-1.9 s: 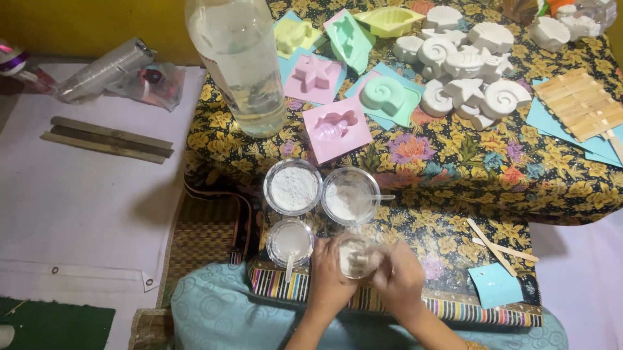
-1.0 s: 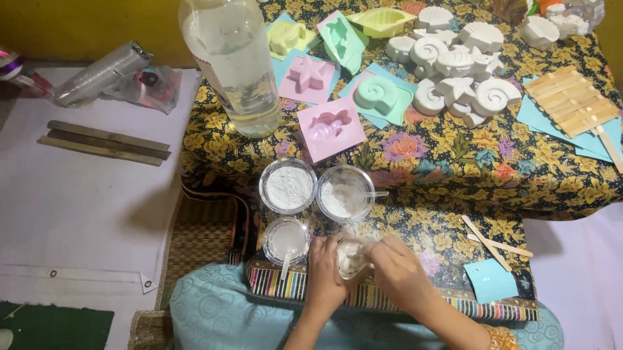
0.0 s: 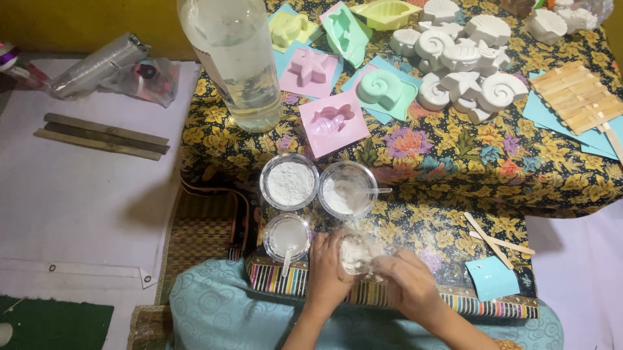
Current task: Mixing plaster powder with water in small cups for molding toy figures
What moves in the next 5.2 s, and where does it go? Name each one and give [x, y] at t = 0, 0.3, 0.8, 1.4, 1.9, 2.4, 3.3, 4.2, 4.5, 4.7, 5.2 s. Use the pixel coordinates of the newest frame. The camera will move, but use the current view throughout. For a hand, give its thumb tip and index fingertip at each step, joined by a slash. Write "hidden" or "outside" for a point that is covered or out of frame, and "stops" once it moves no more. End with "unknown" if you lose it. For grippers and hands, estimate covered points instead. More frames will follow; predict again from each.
small clear cup of plaster paste: [357, 254] [355, 252] [362, 255] [363, 253] [363, 251] [369, 247] [362, 247] [366, 247] stops
small stirring spoon: [366, 262] [353, 246] [365, 241] hidden hidden [378, 245] hidden hidden hidden hidden hidden
left hand: [362, 271]/[346, 231] [371, 265]/[349, 230] [359, 270]/[350, 228] [367, 264]/[354, 225] [376, 267]/[367, 228] [386, 263]/[362, 221] [378, 256]/[360, 227] [376, 266]/[362, 222] [377, 267]/[356, 220] [370, 269]/[361, 218] [370, 267]/[362, 220]
right hand: [383, 264]/[372, 265] [357, 250]/[355, 250] [394, 256]/[380, 228] [380, 265]/[371, 229] [376, 252]/[380, 252] [404, 244]/[400, 234] [379, 262]/[370, 226] [403, 252]/[399, 242] [379, 266]/[383, 247] [374, 269]/[385, 240] [387, 268]/[383, 252]

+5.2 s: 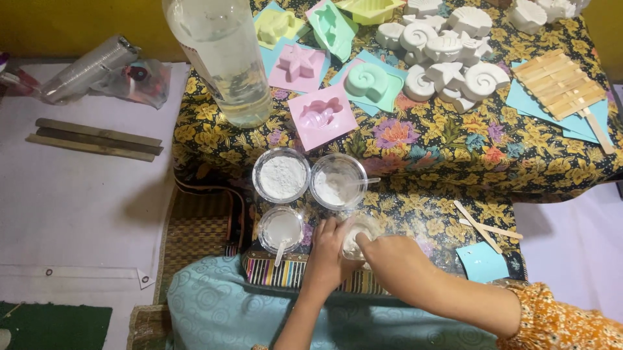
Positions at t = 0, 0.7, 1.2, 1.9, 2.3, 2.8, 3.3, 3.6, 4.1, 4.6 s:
left hand: [361, 261]/[353, 215] [365, 260]/[352, 217] [369, 261]/[355, 215] [363, 262]/[349, 217] [370, 257]/[355, 217] [370, 260]/[353, 224] [366, 262]/[356, 222] [377, 256]/[350, 224] [374, 260]/[351, 225] [373, 260]/[353, 224]
right hand: [378, 261]/[374, 245] [374, 257]/[372, 240] [389, 243]/[383, 232] [392, 253]/[386, 234] [389, 237]/[398, 236] [381, 245]/[380, 229] [373, 262]/[378, 241] [380, 240]/[390, 233] [392, 244]/[385, 233] [385, 233]/[390, 228]

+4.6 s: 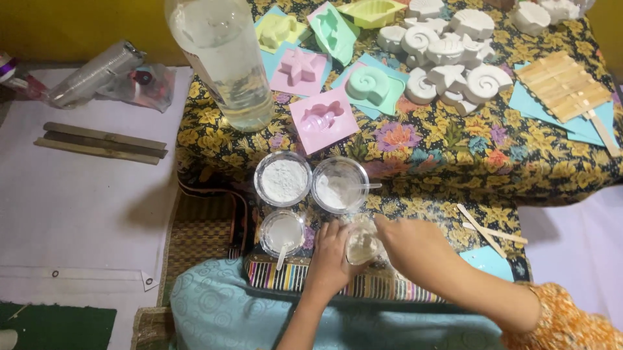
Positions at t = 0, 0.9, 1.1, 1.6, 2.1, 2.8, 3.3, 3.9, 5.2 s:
small stirring spoon: [370, 233] hidden hidden hidden hidden hidden hidden [374, 246] [374, 238]
left hand: [374, 262]/[355, 226] [373, 261]/[356, 227] [373, 257]/[357, 223] [375, 261]/[356, 220] [370, 270]/[359, 222] [378, 266]/[359, 220] [374, 266]/[360, 224] [372, 265]/[357, 223] [362, 263]/[353, 223]
right hand: [386, 235]/[392, 230] [367, 271]/[367, 230] [396, 250]/[392, 240] [372, 267]/[374, 232] [372, 272]/[380, 233] [373, 271]/[383, 237] [373, 274]/[387, 242] [397, 250]/[392, 236] [393, 249]/[391, 233]

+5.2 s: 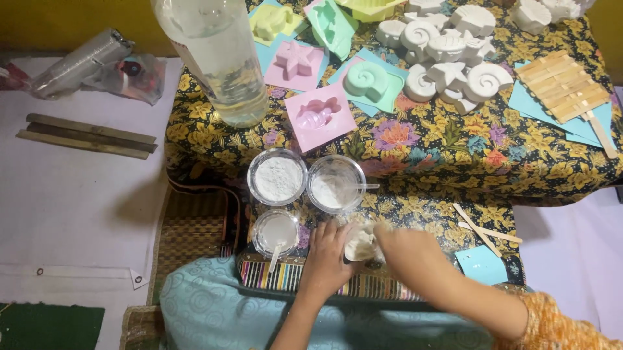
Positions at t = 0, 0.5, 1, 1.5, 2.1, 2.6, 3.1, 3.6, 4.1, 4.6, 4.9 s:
left hand: [358, 264]/[349, 223] [363, 270]/[349, 224] [362, 268]/[349, 224] [358, 271]/[350, 226] [364, 266]/[349, 226] [362, 272]/[351, 224] [373, 275]/[351, 225] [348, 268]/[350, 226] [370, 270]/[349, 224] [355, 264]/[348, 223] [364, 268]/[349, 222]
right hand: [390, 250]/[388, 234] [379, 254]/[387, 244] [386, 245]/[396, 237] [400, 244]/[398, 240] [391, 247]/[397, 249] [379, 260]/[374, 246] [361, 273]/[372, 235] [389, 244]/[389, 231] [386, 252]/[381, 237] [368, 265]/[375, 246] [376, 245]/[390, 239]

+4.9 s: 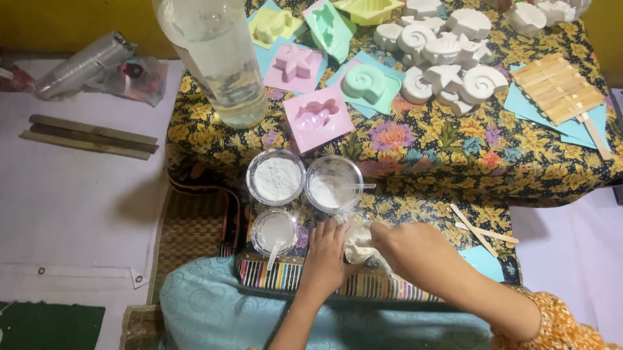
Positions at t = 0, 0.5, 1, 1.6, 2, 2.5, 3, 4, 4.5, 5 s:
right hand: [374, 244]/[388, 238] [379, 246]/[386, 233] [380, 241]/[380, 230] [383, 253]/[385, 238] [379, 249]/[376, 232] [386, 253]/[379, 240] [382, 241]/[386, 232] [385, 241]/[399, 238] [383, 247]/[397, 240] [375, 242]/[387, 237]

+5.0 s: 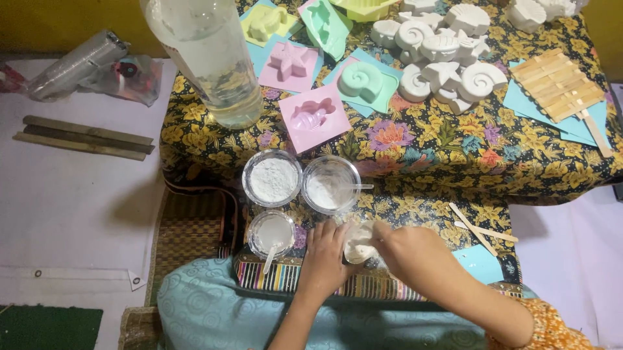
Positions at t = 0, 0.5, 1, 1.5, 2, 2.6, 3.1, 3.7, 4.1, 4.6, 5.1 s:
small stirring spoon: [365, 241] [362, 244] hidden hidden hidden [379, 243] [375, 244] [370, 247] [368, 250] [368, 247] [368, 244]
left hand: [363, 269]/[345, 222] [361, 267]/[346, 224] [369, 269]/[348, 220] [360, 266]/[347, 221] [370, 258]/[360, 225] [368, 258]/[357, 226] [376, 274]/[354, 221] [380, 266]/[355, 222] [378, 273]/[350, 225] [358, 266]/[353, 224] [350, 258]/[355, 225]
right hand: [374, 243]/[387, 237] [376, 245]/[378, 234] [379, 250]/[377, 224] [371, 246]/[370, 237] [381, 241]/[375, 235] [395, 239]/[391, 242] [383, 269]/[370, 244] [382, 247]/[387, 240] [392, 259]/[386, 248] [388, 264]/[384, 260] [380, 249]/[385, 247]

